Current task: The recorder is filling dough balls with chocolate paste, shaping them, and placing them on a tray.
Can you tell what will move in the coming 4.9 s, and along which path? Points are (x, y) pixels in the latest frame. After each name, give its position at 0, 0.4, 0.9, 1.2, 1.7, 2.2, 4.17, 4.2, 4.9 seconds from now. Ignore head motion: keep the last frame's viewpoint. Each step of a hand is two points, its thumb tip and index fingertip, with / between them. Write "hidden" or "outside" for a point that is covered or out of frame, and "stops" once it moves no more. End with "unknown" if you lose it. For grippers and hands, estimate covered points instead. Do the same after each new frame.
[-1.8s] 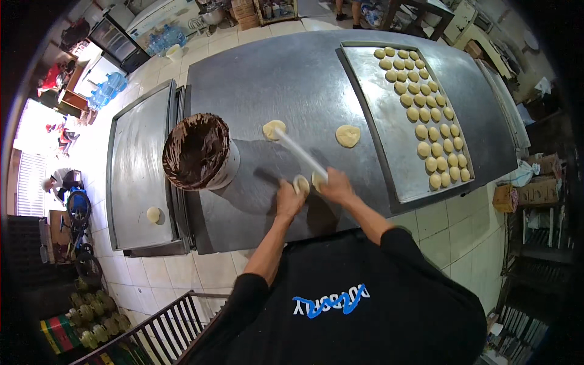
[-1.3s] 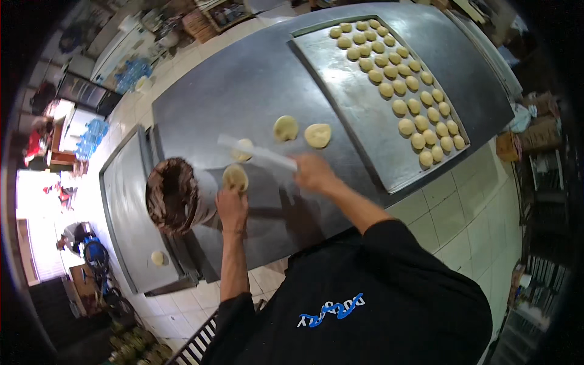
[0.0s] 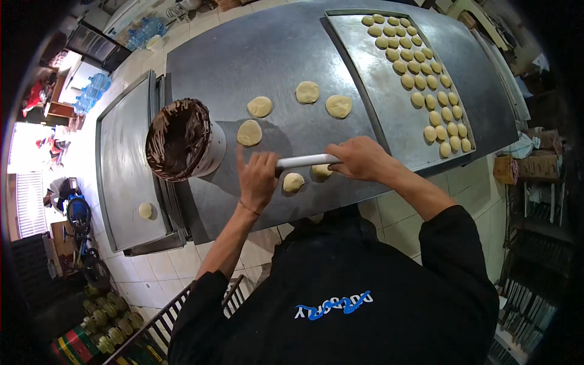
white rolling pin: (308, 161) (302, 153) (311, 208) (297, 146) (317, 59) (440, 126) (302, 199) (304, 203) (344, 106)
pale dough piece: (293, 182) (293, 182) (293, 182) (302, 182) (293, 127) stops
pale dough piece: (322, 170) (322, 170) (322, 170) (318, 167) (339, 80) stops
pale dough piece: hidden hidden hidden hidden hidden hidden (283, 178) (283, 178) (264, 72)
pale dough piece: hidden hidden hidden hidden hidden hidden (316, 167) (316, 167) (367, 135)
left hand: (281, 178)/(277, 154) (274, 139)/(252, 125) (281, 210)/(269, 197) (304, 187)/(296, 179) (308, 162)/(299, 130) (417, 105)/(416, 98) (276, 208)/(269, 193) (272, 208)/(266, 194) (271, 80)/(275, 70)
right hand: (339, 171)/(332, 155) (313, 120)/(321, 95) (349, 190)/(346, 178) (320, 173)/(324, 164) (341, 94)/(341, 85) (430, 146)/(432, 146) (335, 194)/(334, 175) (337, 193)/(336, 175) (357, 148)/(361, 149)

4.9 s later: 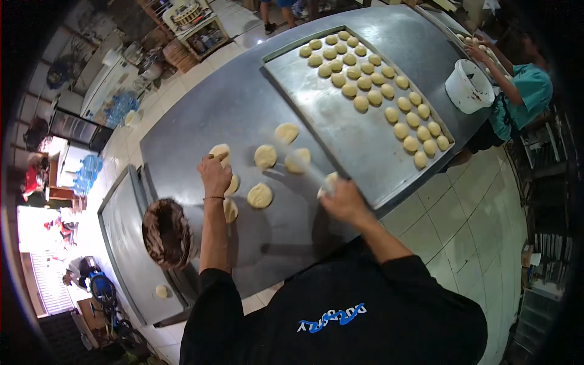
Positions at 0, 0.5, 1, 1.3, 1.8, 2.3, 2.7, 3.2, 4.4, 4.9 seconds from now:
white rolling pin: (299, 162) (375, 104) (264, 217) (263, 239) (268, 232) (251, 210) (285, 182) (381, 118) (280, 250) (280, 261)
pale dough piece: hidden hidden (257, 254) (262, 249) (262, 249) (259, 246) (214, 187) (236, 133) stops
pale dough piece: hidden hidden (285, 241) (287, 238) (287, 238) (278, 234) (295, 204) stops
left hand: (226, 161)/(226, 150) (348, 95)/(342, 90) (247, 257)/(234, 241) (251, 259)/(242, 236) (248, 229)/(230, 217) (250, 248)/(240, 245) (221, 188)/(215, 181) (316, 74)/(310, 71) (259, 241)/(241, 225) (257, 271)/(246, 257)
right hand: (323, 199)/(329, 197) (375, 129)/(376, 133) (289, 234)/(288, 224) (290, 246)/(288, 231) (279, 214)/(280, 188) (285, 232)/(288, 223) (298, 224)/(304, 212) (369, 146)/(368, 143) (295, 234)/(299, 210) (303, 267)/(305, 252)

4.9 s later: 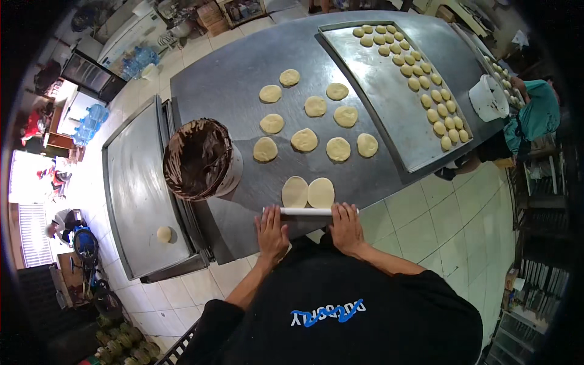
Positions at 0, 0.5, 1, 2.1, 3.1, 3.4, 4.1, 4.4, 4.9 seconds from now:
white rolling pin: (308, 212) (309, 181) (287, 149) (325, 154) (317, 164) (308, 180) (311, 212) (342, 147) (348, 121)
pale dough piece: (295, 193) (294, 218) (254, 178) stops
pale dough piece: (320, 193) (324, 218) (284, 102) stops
pale dough piece: hidden hidden hidden (308, 205) (301, 199) (294, 205) (294, 205) (294, 205) (212, 241)
left hand: (280, 220)/(272, 204) (293, 215)/(288, 210) (273, 198)/(266, 189) (318, 211)/(307, 186) (303, 202)/(293, 182) (285, 198)/(281, 170) (293, 227)/(278, 212) (277, 210)/(266, 203) (203, 254)/(199, 239)
right hand: (332, 221)/(337, 204) (324, 208)/(329, 199) (319, 168)/(316, 165) (341, 179)/(342, 176) (327, 190)/(331, 187) (336, 196)/(336, 179) (340, 216)/(339, 196) (368, 179)/(369, 174) (250, 126)/(256, 120)

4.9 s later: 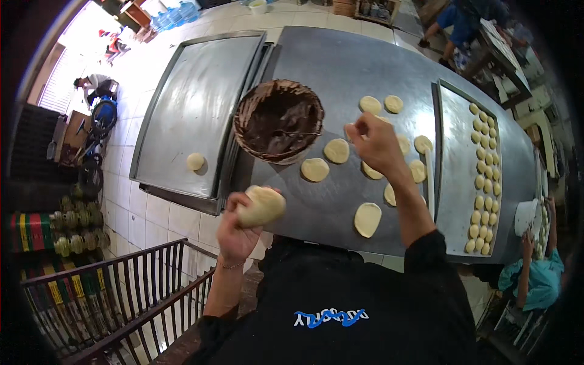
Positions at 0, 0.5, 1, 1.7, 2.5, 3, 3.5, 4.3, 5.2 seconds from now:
metal spoon: (315, 134) (270, 115) (264, 130) (264, 151) (392, 138) (300, 146) (277, 152) (294, 173) (302, 133)
pale dough piece: (337, 151) (337, 151) (337, 151) (337, 151) (337, 151) (337, 151) (337, 151) (337, 151) (353, 193)
pale dough piece: (315, 170) (315, 170) (315, 170) (315, 170) (316, 169) (243, 200) (214, 175) (278, 168) (337, 186)
pale dough piece: (260, 206) (124, 173) (237, 184) (235, 161) (312, 204) stops
left hand: (242, 213)/(249, 197) (116, 177)/(120, 164) (236, 178)/(241, 175) (211, 155)/(236, 151) (321, 174)/(306, 165) (241, 195)/(249, 191) (203, 169)/(212, 165) (238, 157)/(276, 151) (346, 201)/(346, 186)
right hand: (355, 130)/(362, 128) (288, 119)/(289, 118) (279, 144)/(274, 139) (286, 173)/(275, 158) (407, 172)/(400, 149) (315, 152)/(314, 155) (309, 158)/(295, 156) (327, 191)/(310, 175) (321, 136)/(318, 135)

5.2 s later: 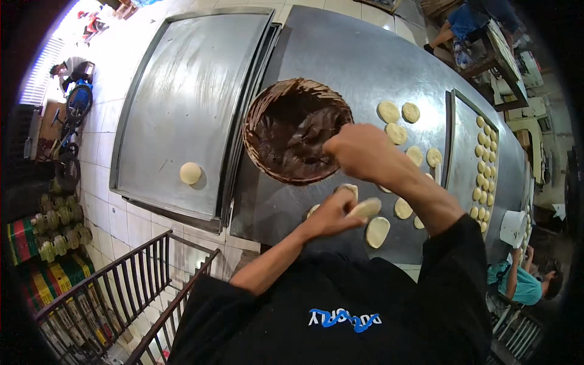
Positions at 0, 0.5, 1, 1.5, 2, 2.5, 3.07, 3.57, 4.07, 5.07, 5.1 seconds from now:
metal spoon: (324, 153) (295, 175) (341, 196) (437, 196) (441, 156) (307, 171) (295, 182) (430, 187) (453, 212) (310, 175) (304, 175)
pale dough piece: (369, 140) (369, 140) (369, 140) (369, 140) (387, 170) (241, 238) (238, 192) (344, 173) (355, 131) stops
pale dough piece: (365, 210) (257, 218) (285, 195) (362, 178) (353, 165) stops
pale dough piece: (385, 178) (385, 178) (385, 178) (385, 178) (385, 178) (385, 178) (385, 178) (385, 178) (381, 172) (225, 200) (221, 196)
left hand: (358, 219)/(357, 201) (254, 213)/(257, 205) (232, 191)/(285, 172) (353, 151)/(365, 165) (390, 176)/(379, 171) (229, 228)/(247, 223) (222, 185)/(239, 178) (308, 145)/(347, 151) (380, 181)/(374, 164) (227, 187)/(239, 185) (223, 185)/(235, 182)
right hand: (345, 158)/(339, 154) (334, 184)/(314, 173) (376, 217)/(359, 205) (434, 223)/(435, 206) (442, 188)/(440, 171) (335, 168)/(321, 166) (323, 202)/(308, 187) (432, 214)/(433, 200) (449, 233)/(451, 221) (343, 166)/(328, 162) (339, 173)/(323, 169)

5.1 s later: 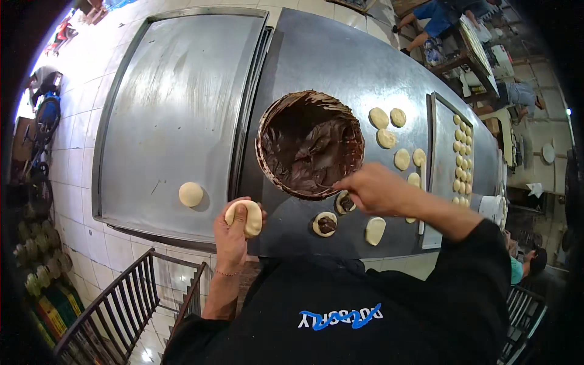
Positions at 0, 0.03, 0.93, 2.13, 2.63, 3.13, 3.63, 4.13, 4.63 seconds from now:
metal spoon: (328, 187) (324, 188) (451, 207) (327, 176) (350, 200) (450, 225) (410, 176) (333, 160) (326, 189)
pale dough piece: (245, 218) (240, 215) (396, 183) hidden (384, 170) stops
pale dough piece: (396, 205) (396, 205) (396, 205) (257, 227) (347, 209) (391, 200) (391, 200) (391, 200) hidden
pale dough piece: (375, 231) (375, 231) (375, 231) (375, 231) (375, 231) (375, 231) (391, 263) (248, 226) (248, 222)
left hand: (243, 204)/(252, 200) (238, 202)/(247, 197) (384, 152)/(388, 169) (261, 224)/(255, 215) (295, 191)/(336, 182) (384, 194)/(374, 181) (374, 256)/(383, 254) (235, 218)/(248, 203) (231, 212)/(246, 206)
right hand: (361, 179)/(345, 175) (359, 185)/(341, 181) (447, 225)/(452, 215) (352, 177)/(337, 173) (373, 224)/(365, 213) (447, 245)/(450, 236) (430, 200)/(424, 189) (362, 169)/(358, 168) (358, 189)/(338, 185)

